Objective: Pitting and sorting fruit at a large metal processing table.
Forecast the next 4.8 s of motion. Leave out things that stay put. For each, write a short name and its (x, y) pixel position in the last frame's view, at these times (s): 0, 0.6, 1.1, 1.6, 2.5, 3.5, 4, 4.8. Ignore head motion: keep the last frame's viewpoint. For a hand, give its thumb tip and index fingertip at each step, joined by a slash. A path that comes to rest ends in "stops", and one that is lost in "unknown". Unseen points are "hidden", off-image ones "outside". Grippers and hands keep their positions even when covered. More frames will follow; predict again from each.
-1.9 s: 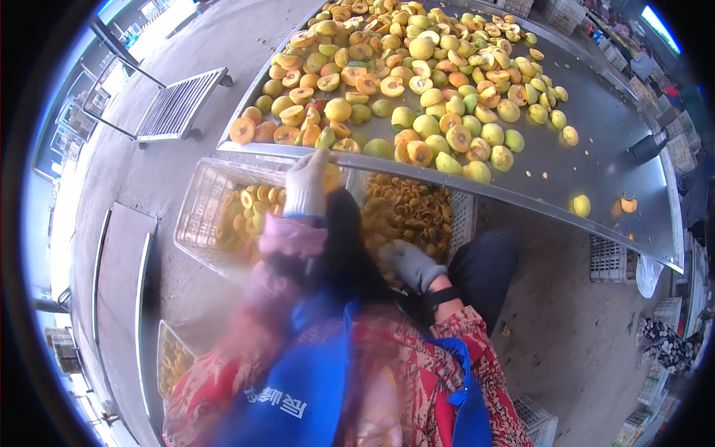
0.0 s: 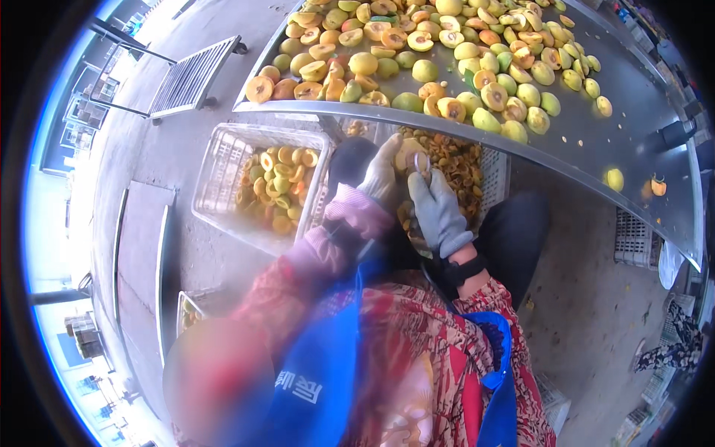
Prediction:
metal pitting tool: (422, 165) (436, 169) (448, 161) (426, 177) (421, 176) hidden hidden (430, 189)
yellow-green peach half: (409, 154) (425, 170) (427, 177) (421, 165) (418, 168) hidden hidden (431, 173)
left hand: (396, 133)/(415, 136) (418, 153)/(428, 162) (425, 161)/(427, 150) (409, 148)/(422, 150) (407, 142)/(421, 147) (406, 166)/(409, 163) (436, 168)/(437, 171) (430, 141)/(438, 154)
right hand: (415, 180)/(418, 185) (430, 178)/(438, 171) (443, 174)/(436, 169) (422, 196)/(430, 191) (417, 186)/(414, 188) (419, 209)/(420, 193) (429, 216)/(425, 195) (422, 190)/(422, 202)

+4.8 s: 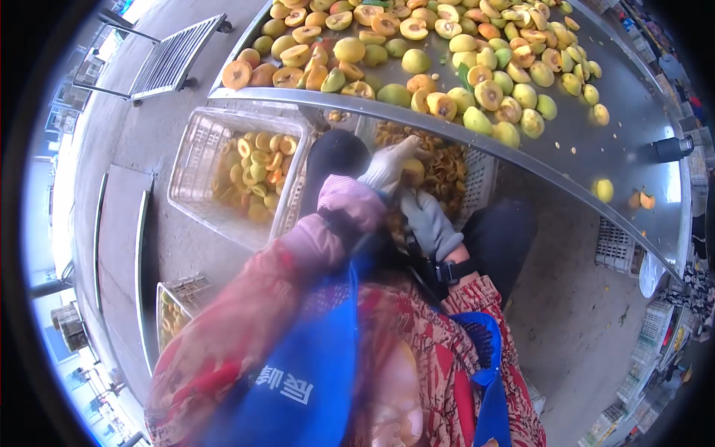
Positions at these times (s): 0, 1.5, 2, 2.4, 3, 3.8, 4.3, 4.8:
metal pitting tool: (409, 190) (408, 200) (389, 194) (397, 198) (410, 188) (404, 168) (403, 181) (406, 174)
yellow-green peach half: (411, 172) (352, 142) hidden hidden hidden hidden hidden hidden
yellow peach half: hidden hidden hidden hidden (458, 64) (398, 160) (398, 164) (404, 163)
left hand: (412, 139)/(420, 152) (349, 115)/(356, 116) (469, 130)/(476, 124) (399, 81)/(393, 79) (471, 53)/(465, 47) (388, 136)/(405, 141) stops
right hand: (401, 191)/(400, 203) (403, 226)/(400, 217) (388, 215)/(389, 210) (399, 213)/(403, 204) (407, 210)/(409, 203) (399, 183)/(402, 187) (396, 186)/(395, 188) (397, 185)/(395, 181)

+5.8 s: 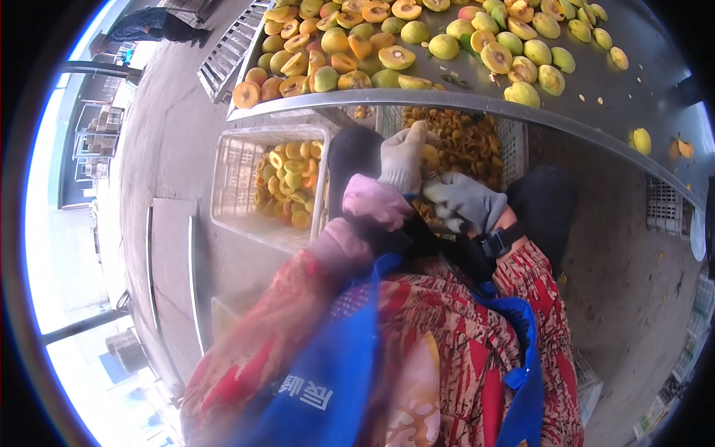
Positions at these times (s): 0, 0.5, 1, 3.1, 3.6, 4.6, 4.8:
metal pitting tool: (432, 179) (448, 157) (430, 164) (452, 149) (431, 163) stops
yellow peach half: (428, 158) (420, 141) hidden hidden hidden hidden hidden
peach half with dark pit: (496, 57) (496, 57) (496, 57) (430, 149) (420, 157) stops
left hand: (420, 123)/(433, 139) (399, 101)/(423, 118) (470, 54)/(454, 39) (419, 128)/(418, 123) (400, 128)/(424, 136) (395, 117)/(429, 133) (402, 122)/(427, 139)
right hand: (429, 190)/(434, 198) (438, 177)/(433, 194) (430, 180)/(433, 177) (446, 150)/(435, 155) (428, 178)/(434, 180) (421, 179)/(425, 178) (418, 173)/(421, 176)

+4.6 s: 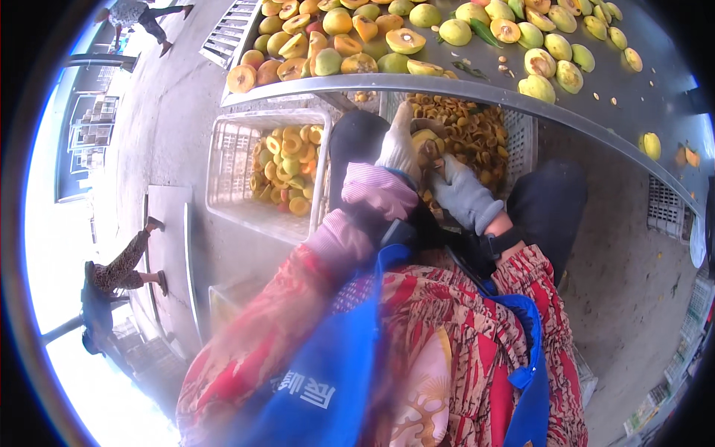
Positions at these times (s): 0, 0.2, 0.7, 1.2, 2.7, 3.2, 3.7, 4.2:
peach half with dark pit: (426, 145) (428, 145) (427, 142) (431, 144) (434, 183) (429, 154) (422, 155) hidden
left hand: (403, 105)/(438, 123) (410, 110)/(435, 129) (407, 109)/(431, 121) (428, 111)/(441, 125) (457, 151)/(456, 156) (423, 124)/(436, 141) (401, 120)/(411, 125) (410, 43)/(399, 37)
right hand: (428, 171)/(431, 169) (425, 164)/(426, 166) (425, 169)/(430, 160) (426, 171)/(422, 168) (432, 201)/(436, 210) (434, 186)/(438, 178) (436, 165)/(427, 163) (432, 176)/(437, 174)

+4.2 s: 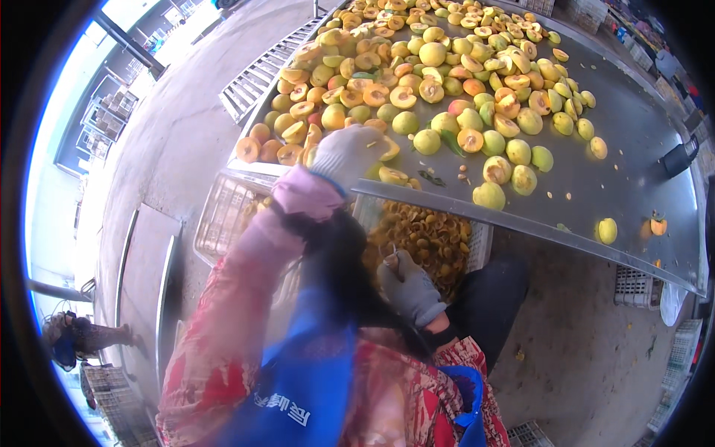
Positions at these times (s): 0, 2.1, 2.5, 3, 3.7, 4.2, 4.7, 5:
metal pitting tool: (391, 258) (390, 247) (390, 244) (387, 242) (389, 241) (386, 244) (383, 257) (389, 261)
pale green peach half: (427, 142) (381, 241) (384, 239) (382, 234) (385, 234) (388, 235) (392, 246) (398, 257)
left hand: (379, 151)/(373, 144) (381, 227)/(391, 224) (386, 233)/(394, 224) (374, 207)/(390, 217) (373, 208)/(391, 218) (378, 201)/(394, 214) (398, 218)/(403, 240) (399, 222)/(410, 243)
right hand: (382, 268)/(390, 265) (382, 256)/(381, 266) (382, 252)/(388, 260) (380, 251)/(379, 261) (380, 250)/(381, 254) (379, 247)/(377, 260) (384, 263)/(383, 280) (402, 278)/(388, 298)

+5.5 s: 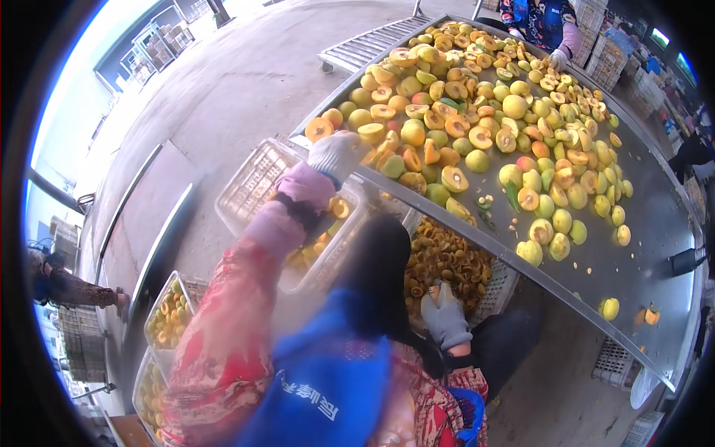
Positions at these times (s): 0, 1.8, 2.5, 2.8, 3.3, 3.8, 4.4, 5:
metal pitting tool: (435, 292) (453, 282) (442, 263) (439, 263) (442, 272) (446, 282) hidden hidden
orange-fleshed peach half: hidden (450, 235) (444, 255) (443, 253) (443, 261) (455, 268) hidden hidden
left hand: (367, 150)/(362, 146) (442, 202)/(456, 215) (437, 232)/(448, 238) (439, 226)/(448, 236) (444, 229)/(450, 246) (456, 236)/(465, 259) (436, 175)/(434, 160) (452, 224)/(454, 214)
right hand: (428, 295)/(437, 287) (438, 291)/(435, 286) (437, 266)/(435, 271) (436, 265)/(429, 272) (431, 276)/(426, 285) (452, 289)/(437, 308) (407, 278)/(407, 278) (440, 270)/(438, 258)

